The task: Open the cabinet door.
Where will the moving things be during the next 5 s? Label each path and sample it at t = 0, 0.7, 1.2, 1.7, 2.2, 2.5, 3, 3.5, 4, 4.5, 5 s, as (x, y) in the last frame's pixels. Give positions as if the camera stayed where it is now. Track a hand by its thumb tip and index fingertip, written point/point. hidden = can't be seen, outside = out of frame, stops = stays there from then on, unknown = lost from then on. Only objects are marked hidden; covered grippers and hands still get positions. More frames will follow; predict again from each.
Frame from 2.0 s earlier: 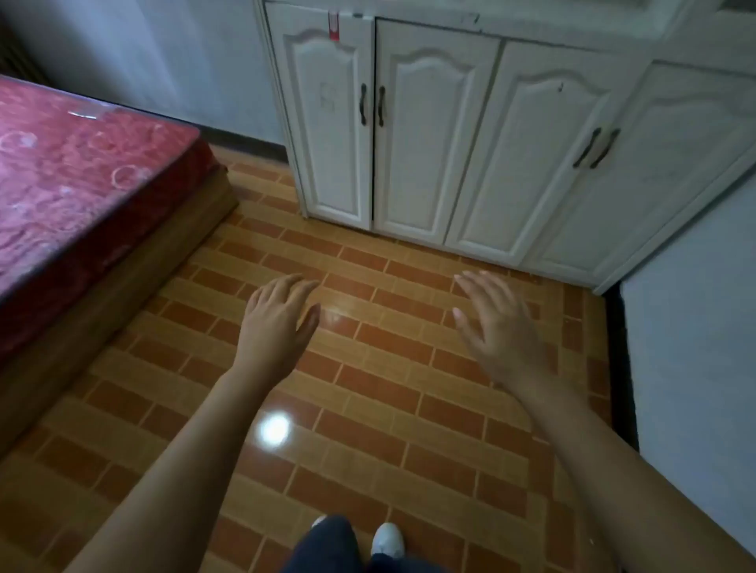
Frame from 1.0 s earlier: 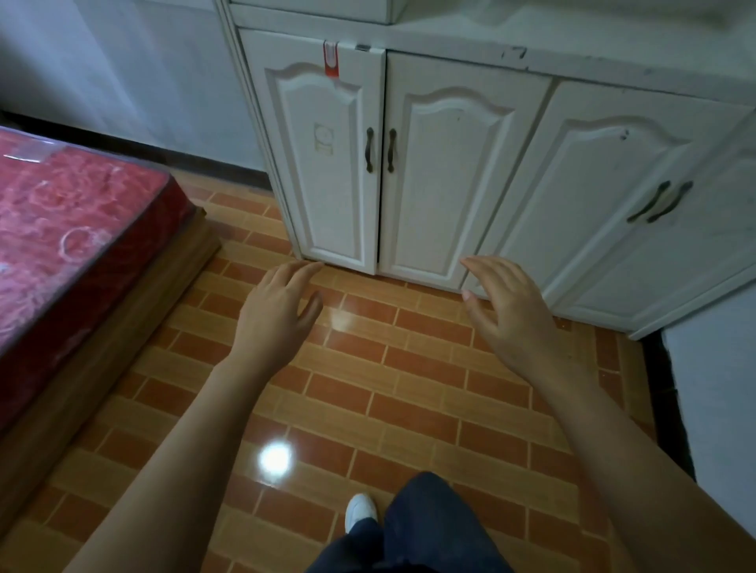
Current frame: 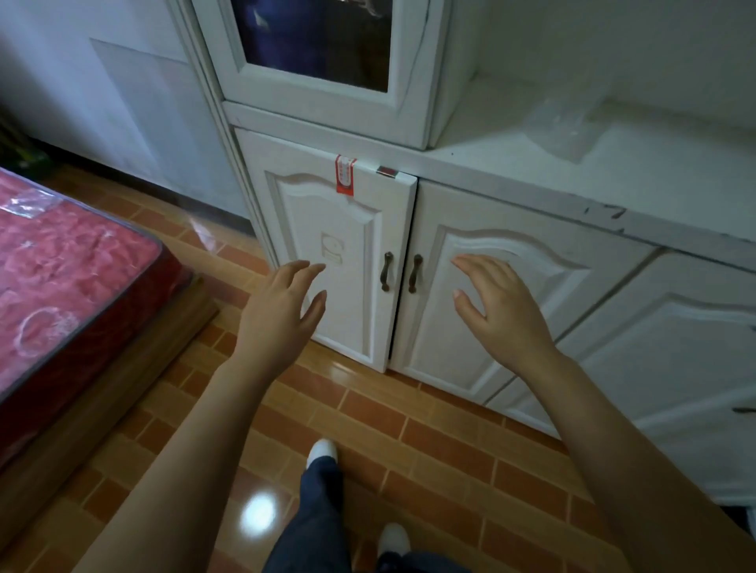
white glass-paned cabinet door: (317, 41) (317, 41) (317, 41) (317, 41) (317, 41) (317, 41) (317, 41) outside outside outside outside
left hand: (323, 291)/(319, 263) (309, 181)/(312, 159) (330, 59)/(328, 15) outside outside outside outside (455, 1)/outside (457, 1)/outside (433, 9)/outside (430, 38)/outside
right hand: (455, 288)/(452, 261) (385, 185)/(393, 168) (409, 63)/(421, 31) outside outside outside outside outside outside outside outside

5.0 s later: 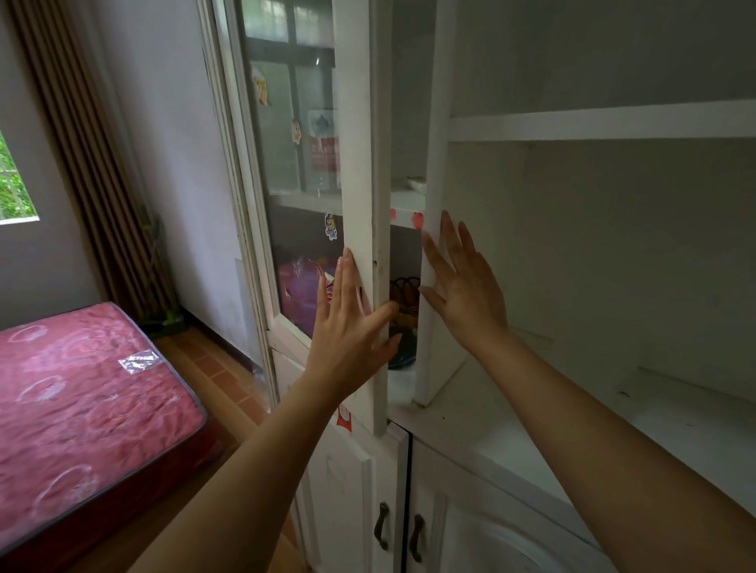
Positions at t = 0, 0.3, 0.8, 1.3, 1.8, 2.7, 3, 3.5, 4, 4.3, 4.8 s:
white glass-paned cabinet door: (307, 165) (294, 166) (275, 177) (257, 199) (212, 203) (138, 201) (119, 209) (106, 204) (103, 206) (96, 205) (125, 210)
left hand: (399, 333)/(389, 303) (379, 342)/(376, 289) (337, 344)/(309, 279) (299, 353)/(263, 292) (258, 361)/(269, 321) (95, 373)/(100, 322) (63, 363)/(36, 312) (51, 366)/(24, 306) (78, 349)/(51, 295) (110, 344)/(78, 293) (259, 369)/(266, 342)
right hand: (421, 286)/(429, 222) (427, 294)/(430, 225) (415, 316)/(404, 267) (347, 389)/(351, 348) (340, 416)/(345, 369) (322, 414)/(333, 374) (318, 414)/(329, 372) (318, 414)/(330, 370) (314, 415)/(329, 369) (313, 414)/(326, 371) (352, 411)/(360, 368)

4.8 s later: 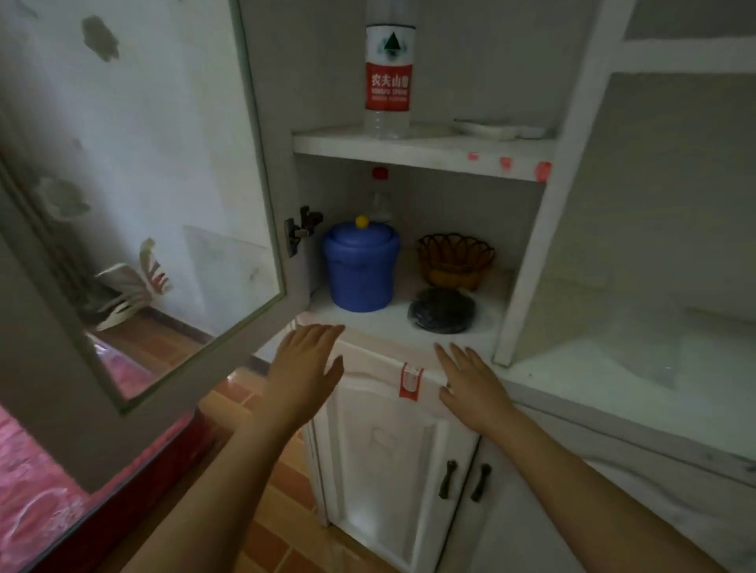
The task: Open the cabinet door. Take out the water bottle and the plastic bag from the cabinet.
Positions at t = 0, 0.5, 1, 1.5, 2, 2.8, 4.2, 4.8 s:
clear water bottle with red cap and label: (390, 47) (390, 47) (390, 47) (390, 47) (390, 44) outside (344, 248) (349, 253)
left hand: (341, 356)/(339, 325) (383, 325)/(381, 307) (366, 240)/(367, 217) (369, 150)/(362, 118) (411, 103)/(375, 76) (390, 62)/(346, 27) (367, 290)/(333, 259) (371, 296)/(337, 267)
right hand: (438, 383)/(437, 338) (448, 354)/(443, 314) (437, 264)/(434, 227) (433, 193)/(435, 159) (467, 164)/(467, 132) (451, 196)/(446, 171) (429, 329)/(435, 300) (437, 337)/(425, 307)

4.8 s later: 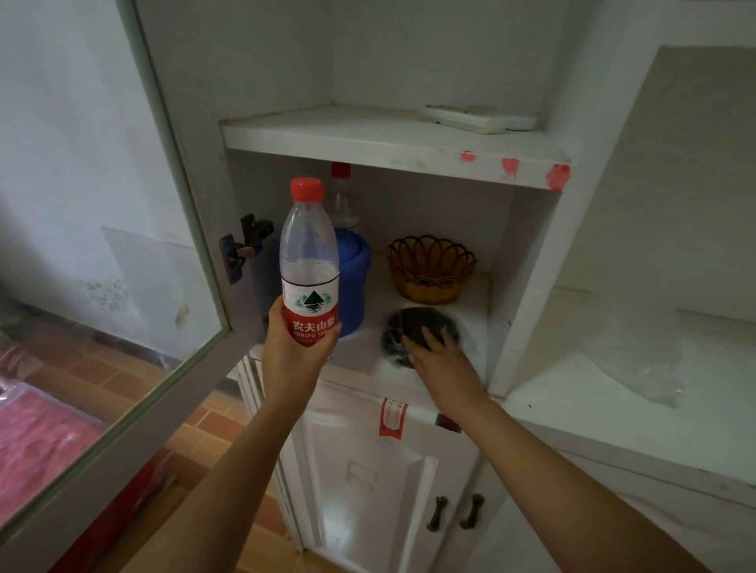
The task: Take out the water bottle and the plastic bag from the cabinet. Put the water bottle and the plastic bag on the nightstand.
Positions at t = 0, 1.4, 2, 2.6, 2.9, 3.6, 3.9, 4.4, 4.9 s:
clear water bottle with red cap and label: (310, 279) (300, 309) (284, 317) (272, 437) outside hidden hidden hidden hidden
clear plastic bag with black contents: (422, 336) (419, 357) (407, 365) (426, 446) outside hidden hidden hidden hidden
left hand: (341, 329)/(296, 294) (332, 360)/(290, 319) (322, 370)/(279, 329) (331, 485)/(264, 426) outside unknown
right hand: (419, 363)/(404, 328) (436, 419)/(424, 372) (442, 418)/(426, 371) (476, 492)/(462, 450) outside unknown

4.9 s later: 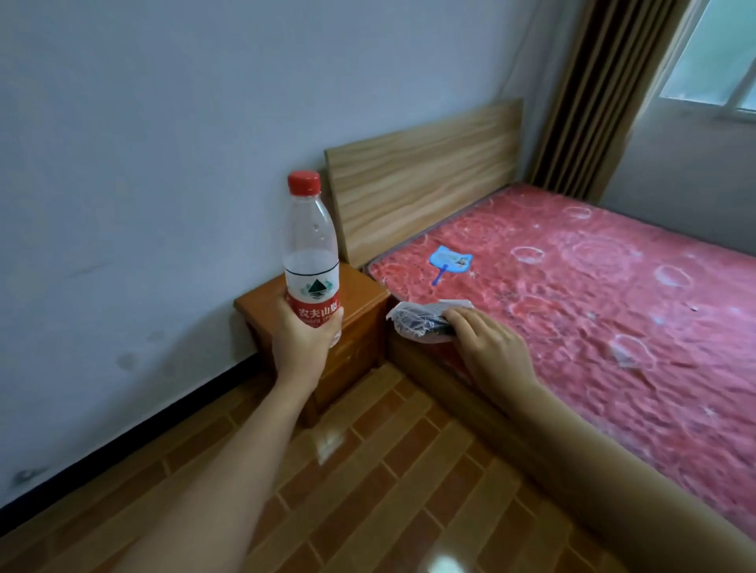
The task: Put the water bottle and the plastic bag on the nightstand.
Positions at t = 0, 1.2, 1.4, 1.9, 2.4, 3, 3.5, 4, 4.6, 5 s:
clear water bottle with red cap and label: (312, 266) (284, 199) (281, 200) (276, 215) (289, 252) (287, 268) (287, 274) stops
clear plastic bag with black contents: (426, 320) (345, 238) (334, 238) (322, 256) (324, 285) (326, 294) (330, 303) stops
left hand: (343, 309)/(297, 285) (304, 220)/(276, 215) (299, 221)/(272, 217) (294, 234)/(271, 232) (306, 269)/(285, 269) (303, 283)/(282, 282) (302, 286)/(280, 286) (303, 290)/(281, 291) stops
right hand: (444, 322)/(450, 315) (358, 226)/(351, 214) (349, 220)/(341, 211) (337, 236)/(327, 229) (335, 266)/(326, 261) (334, 282)/(326, 278) (346, 297)/(329, 290) (340, 295)/(323, 288) (339, 293)/(324, 285) (334, 281)/(323, 273)

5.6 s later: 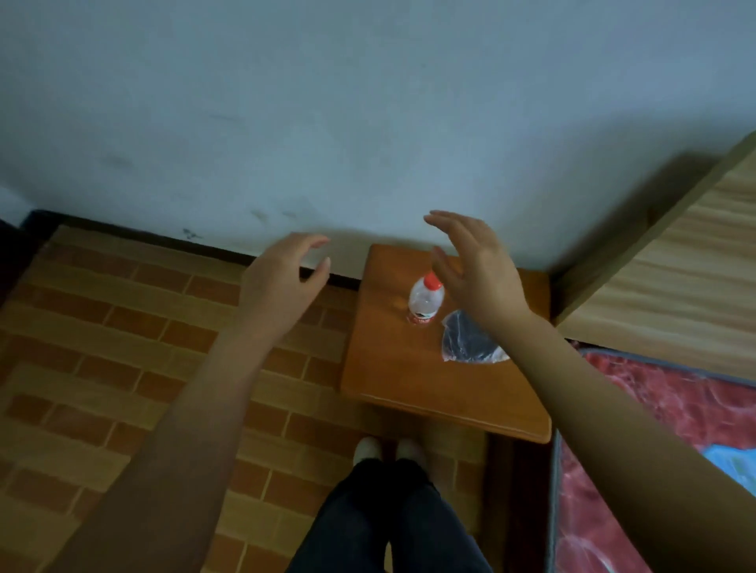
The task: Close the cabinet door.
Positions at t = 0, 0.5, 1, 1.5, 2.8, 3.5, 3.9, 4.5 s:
left hand: (328, 259)/(328, 236) outside outside unknown
right hand: (433, 247)/(431, 218) (133, 322)/(101, 301) outside unknown

